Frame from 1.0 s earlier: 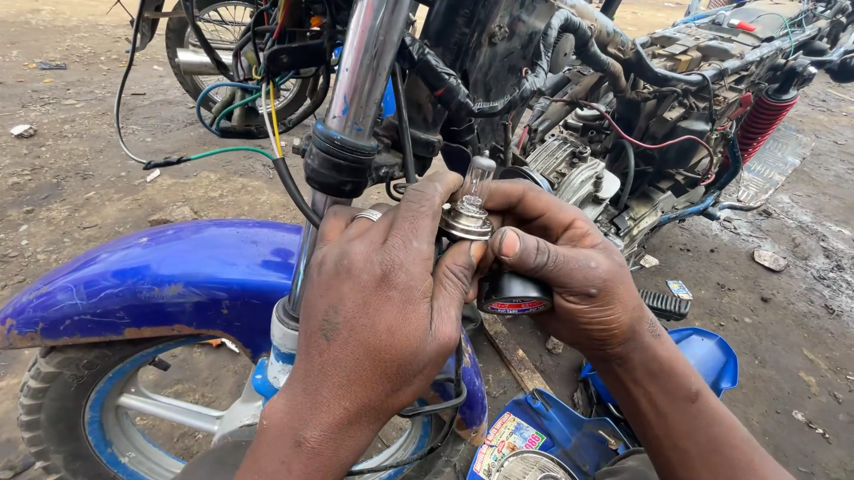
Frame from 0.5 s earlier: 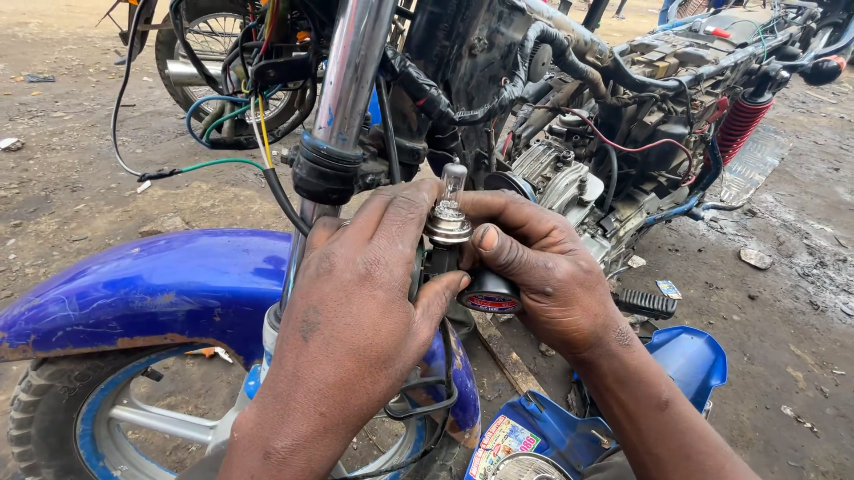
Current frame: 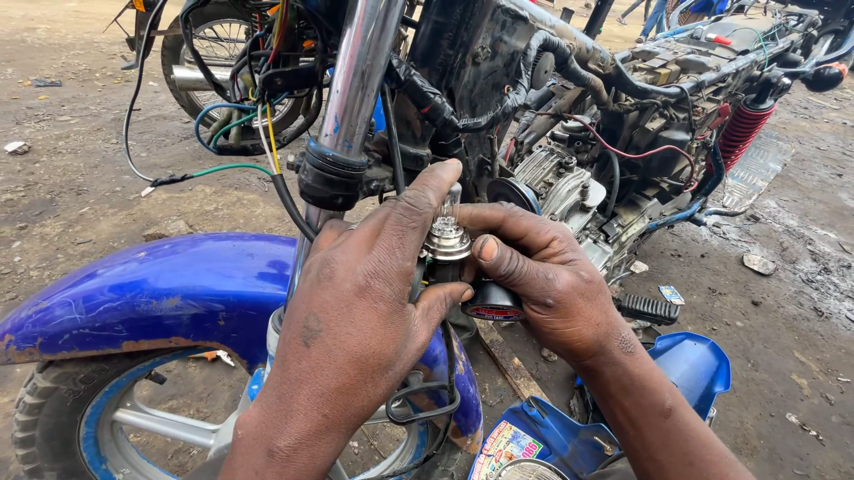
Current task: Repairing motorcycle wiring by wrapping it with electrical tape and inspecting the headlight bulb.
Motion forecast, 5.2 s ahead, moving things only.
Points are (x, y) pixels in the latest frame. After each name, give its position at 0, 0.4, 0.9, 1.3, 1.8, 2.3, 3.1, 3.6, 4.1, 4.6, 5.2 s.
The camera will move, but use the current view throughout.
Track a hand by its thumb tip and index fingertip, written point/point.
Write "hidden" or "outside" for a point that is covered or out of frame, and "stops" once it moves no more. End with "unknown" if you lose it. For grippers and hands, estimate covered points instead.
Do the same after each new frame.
headlight bulb with black rubber socket: (447, 236) (443, 237) (452, 245) (450, 245) (444, 246) (444, 255) (453, 249) (446, 249) (457, 245) (457, 241) (273, 384)
roll of black electrical tape: (496, 303) (496, 303) (510, 294) (511, 289) (507, 292) (507, 294) (511, 296) (504, 307) (512, 303) (510, 298) (484, 291)
left hand: (463, 299)/(450, 164) (466, 298)/(436, 167) (464, 289)/(474, 186) (445, 291)/(473, 198) (447, 293)/(450, 215) (451, 305)/(443, 220) (459, 296)/(445, 228) (458, 293)/(449, 228) (467, 287)/(455, 217) (402, 223)/(419, 207) (228, 178)/(205, 138)
right hand: (480, 247)/(449, 219) (477, 246)/(445, 222) (488, 243)/(474, 221) (492, 238)/(480, 219) (480, 243)/(471, 233) (480, 247)/(472, 236) (493, 248)/(472, 225) (491, 263)/(448, 224) (499, 261)/(463, 218) (481, 247)/(473, 246) (464, 226)/(459, 235)

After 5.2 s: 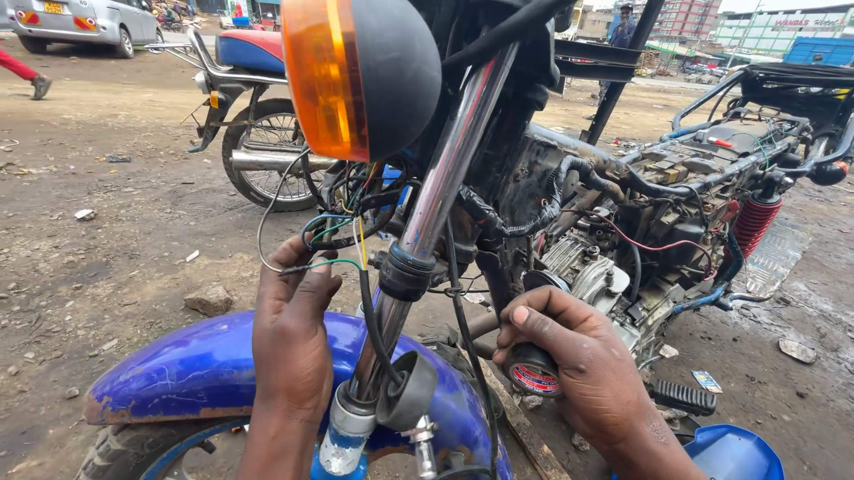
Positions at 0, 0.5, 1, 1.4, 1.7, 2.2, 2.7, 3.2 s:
roll of black electrical tape: (534, 372) (422, 329) hidden hidden hidden hidden hidden hidden
bunch of blue and green wires: (328, 233) (329, 237) (320, 232) (317, 243) (329, 257) (324, 252) (327, 252) (342, 259)
left hand: (327, 269)/(310, 238) (326, 255)/(295, 189) (301, 244)/(282, 217) (280, 256)/(280, 225) (298, 240)/(310, 240) (282, 238)/(299, 218) (271, 243)/(302, 231) (326, 260)/(314, 234)
right hand: (515, 315)/(510, 321) (385, 282)/(368, 239) (337, 382)/(348, 266) (339, 376)/(346, 269) (321, 391)/(324, 282) (325, 393)/(327, 283) (323, 392)/(334, 288) (330, 394)/(335, 283)

